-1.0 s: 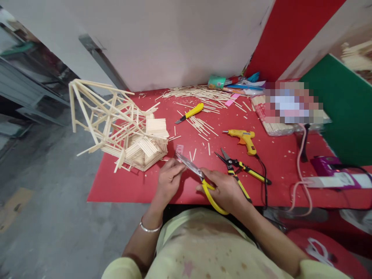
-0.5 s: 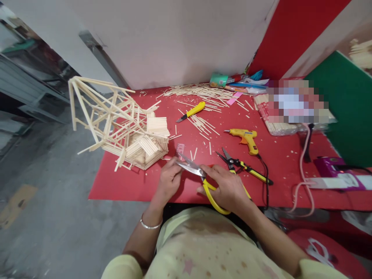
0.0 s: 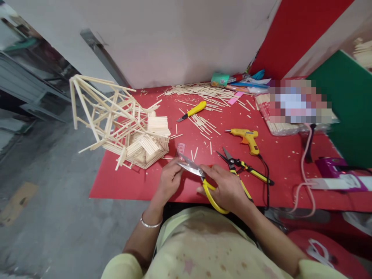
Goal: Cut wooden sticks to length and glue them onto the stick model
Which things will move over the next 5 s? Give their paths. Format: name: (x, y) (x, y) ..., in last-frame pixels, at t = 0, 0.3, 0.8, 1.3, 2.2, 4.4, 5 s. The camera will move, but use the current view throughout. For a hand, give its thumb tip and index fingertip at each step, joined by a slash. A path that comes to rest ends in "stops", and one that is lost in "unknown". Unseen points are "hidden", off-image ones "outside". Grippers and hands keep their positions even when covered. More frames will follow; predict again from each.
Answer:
yellow-handled scissors: (203, 177) (203, 177) (206, 172) (201, 178) (202, 179) (186, 174) (186, 174)
yellow hot glue gun: (247, 136) (247, 136) (247, 136) (247, 136) (247, 136) (196, 135) (134, 133)
short wooden stick: hidden hidden (182, 165) (177, 162) hidden (139, 156) (139, 151)
left hand: (181, 168)/(189, 170) (182, 167)/(190, 168) (184, 166)/(187, 165) (181, 165)/(186, 165) (183, 165)/(188, 166) (142, 159)/(150, 162) (141, 154)/(150, 160)
right hand: (197, 187)/(200, 167) (197, 187)/(200, 167) (201, 178)/(203, 163) (197, 185)/(199, 166) (196, 185)/(198, 170) (210, 150)/(217, 148) (161, 140)/(166, 126)

